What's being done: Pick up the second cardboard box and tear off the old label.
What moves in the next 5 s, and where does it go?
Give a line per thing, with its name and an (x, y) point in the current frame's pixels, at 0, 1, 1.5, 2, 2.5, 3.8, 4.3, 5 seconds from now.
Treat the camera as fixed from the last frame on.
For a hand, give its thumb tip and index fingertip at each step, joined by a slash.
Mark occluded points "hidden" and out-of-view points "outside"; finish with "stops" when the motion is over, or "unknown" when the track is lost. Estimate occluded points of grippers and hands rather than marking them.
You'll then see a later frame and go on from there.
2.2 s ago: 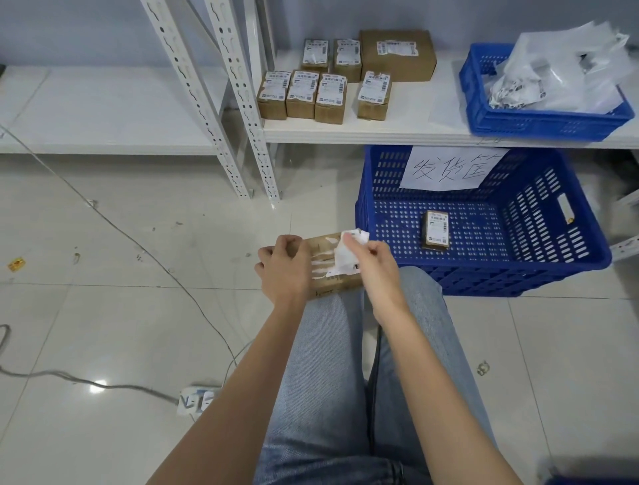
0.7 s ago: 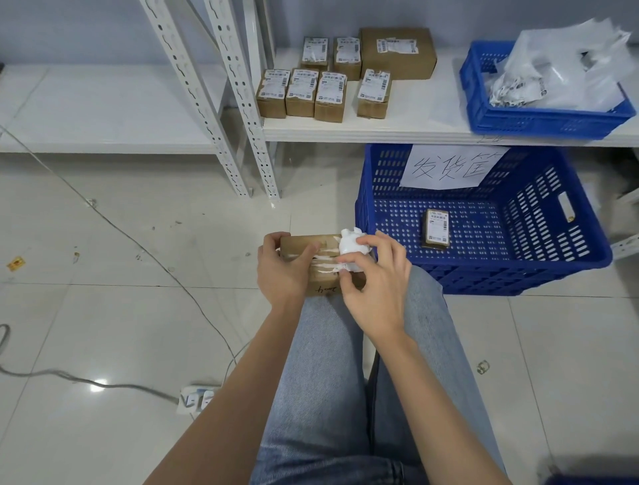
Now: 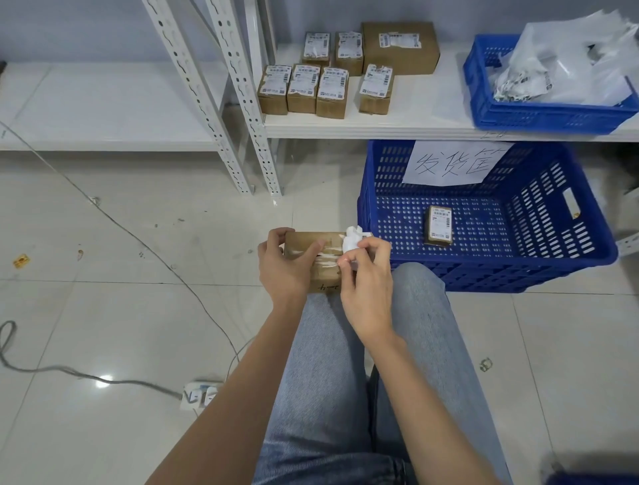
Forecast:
left hand: (321, 238)/(294, 230) (348, 262)/(299, 232) (340, 258)/(294, 235) stops
right hand: (345, 259)/(343, 262) (354, 261)/(348, 245) (339, 257)/(363, 253) (363, 251)/(365, 252) (344, 254)/(376, 244) (366, 249)/(385, 240) (354, 250)/(363, 250) (373, 234)/(372, 246)

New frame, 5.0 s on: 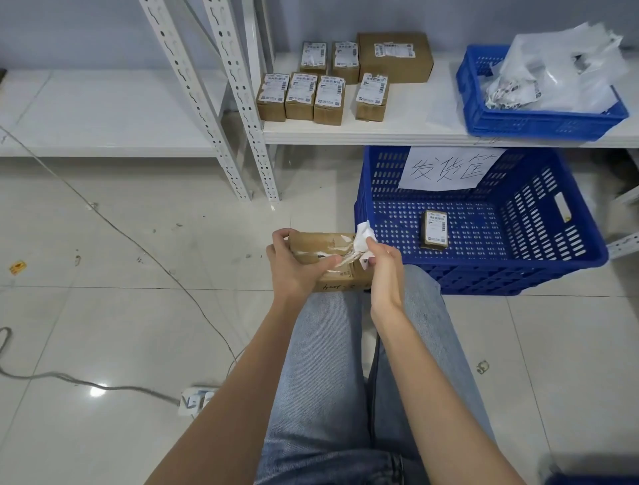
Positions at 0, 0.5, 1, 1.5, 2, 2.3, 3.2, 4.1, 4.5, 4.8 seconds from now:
crumpled old white label: (362, 243) (362, 245) (360, 241) (361, 240) (356, 236) (361, 235) (359, 234) (357, 223) stops
left hand: (338, 261)/(299, 234) (345, 260)/(296, 236) (332, 261)/(289, 243) (323, 253)/(301, 214) (317, 262)/(332, 240) (319, 259)/(337, 243) (339, 253)/(334, 242) (327, 253)/(331, 241) stops
right hand: (370, 237)/(369, 248) (349, 247)/(364, 257) (357, 241)/(365, 252) (359, 241)/(366, 250) (358, 232)/(361, 243) (364, 232)/(366, 244) (355, 229)/(357, 235) (363, 241)/(381, 219) (371, 229)/(385, 216) (353, 247)/(379, 215)

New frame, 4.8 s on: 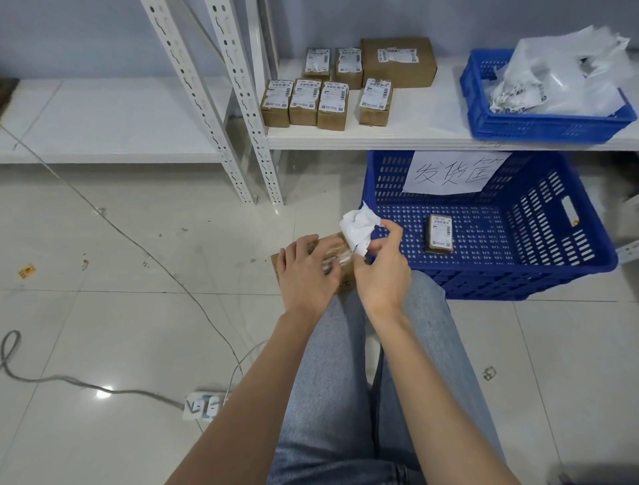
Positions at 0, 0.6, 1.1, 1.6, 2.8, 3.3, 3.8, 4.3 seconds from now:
small taped cardboard box: (319, 266) (321, 266) (321, 263) (322, 263) (332, 263) (335, 262) (331, 266) (358, 214)
crumpled old white label: (359, 227) (364, 230) (365, 235) (362, 236) (379, 248) (386, 252) (366, 233) (402, 224)
left hand: (332, 262)/(336, 246) (334, 260)/(341, 247) (332, 261)/(322, 235) (332, 258)/(322, 237) (344, 262)/(334, 233) (347, 258)/(340, 225) (357, 259)/(335, 210) (381, 231)/(347, 228)
right hand: (356, 254)/(383, 221) (364, 244)/(386, 226) (356, 239)/(381, 244) (359, 239)/(367, 262) (371, 252)/(375, 267) (382, 257)/(378, 264) (366, 236)/(377, 234) (405, 225)/(408, 235)

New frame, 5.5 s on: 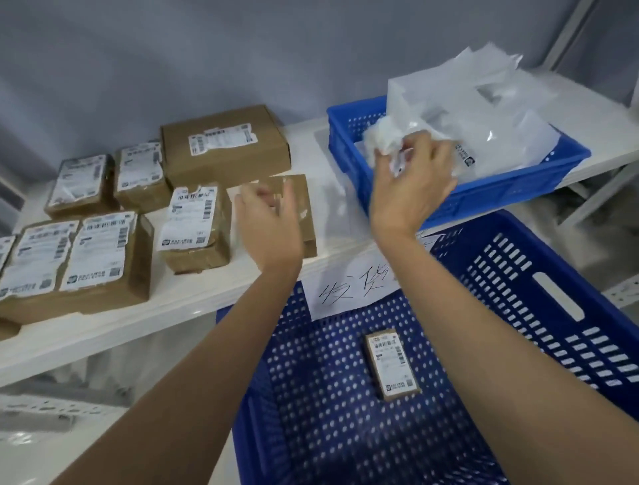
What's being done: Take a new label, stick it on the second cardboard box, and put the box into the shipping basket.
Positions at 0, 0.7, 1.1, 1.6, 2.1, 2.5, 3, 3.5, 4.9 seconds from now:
small taped cardboard box: (284, 215) (245, 207) stops
crumpled old white label: (385, 140) (405, 169) stops
new printed shipping label: (332, 200) (332, 200) (332, 200) (332, 200) (332, 200) (315, 206) (318, 207) (320, 211) (300, 192)
left hand: (290, 180)/(276, 191) (383, 201)/(379, 198) (386, 203)/(381, 199) (389, 212)/(394, 216) (306, 243)/(307, 229) (306, 248)/(308, 230) (302, 230)/(312, 215) (302, 201)/(297, 210) (287, 215)/(290, 211)
right hand: (391, 148)/(407, 143) (400, 182)/(414, 192) (416, 175)/(451, 169) (437, 170)/(436, 167) (342, 217)/(338, 211) (334, 229)/(328, 232) (350, 229)/(345, 224) (322, 234)/(340, 213) (295, 214)/(291, 211)

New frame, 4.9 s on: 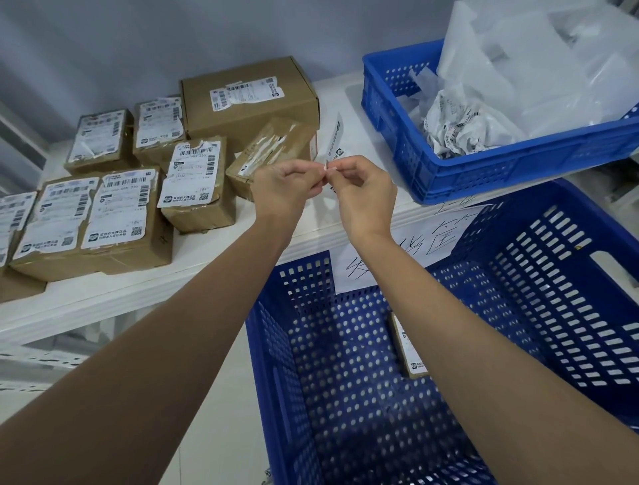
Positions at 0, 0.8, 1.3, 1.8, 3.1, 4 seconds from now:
new printed shipping label: (333, 150) (337, 153) (336, 156) (336, 158) (334, 163) (334, 167)
left hand: (319, 175)/(322, 170) (324, 176)/(325, 166) (322, 176)/(326, 171) (325, 175)/(328, 173) (317, 184)/(324, 184) (306, 178)/(313, 180)
right hand: (328, 173)/(325, 169) (333, 173)/(327, 174) (334, 177)/(328, 173) (340, 173)/(333, 172) (330, 183)/(324, 181) (345, 185)/(341, 192)

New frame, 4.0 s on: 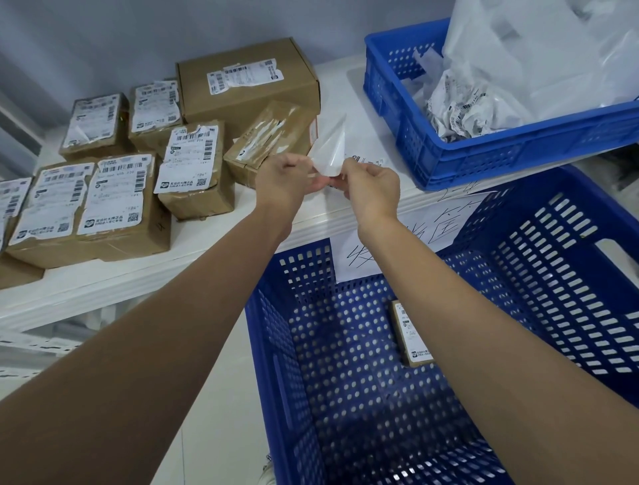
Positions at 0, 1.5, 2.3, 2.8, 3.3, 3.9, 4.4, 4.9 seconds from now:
small taped cardboard box: (271, 141) (271, 141) (258, 138) (276, 171) (267, 176) (266, 181) stops
new printed shipping label: (334, 152) (386, 142) (296, 160) (307, 111) (263, 146) (261, 139) (264, 155) (266, 157)
translucent label backing sheet: (323, 153) (352, 131) (305, 131) stops
left hand: (305, 163)/(313, 165) (340, 119)/(353, 158) (248, 147)/(268, 172) (291, 190)/(261, 164) (238, 129)/(252, 170) (245, 163)/(244, 174) (249, 170)/(245, 173) (257, 168)/(232, 157)
right hand: (346, 170)/(342, 177) (383, 158)/(369, 160) (302, 171)/(312, 171) (321, 143)/(318, 135) (297, 151)/(283, 146) (289, 160)/(287, 159) (285, 154)/(293, 170) (288, 167)/(306, 163)

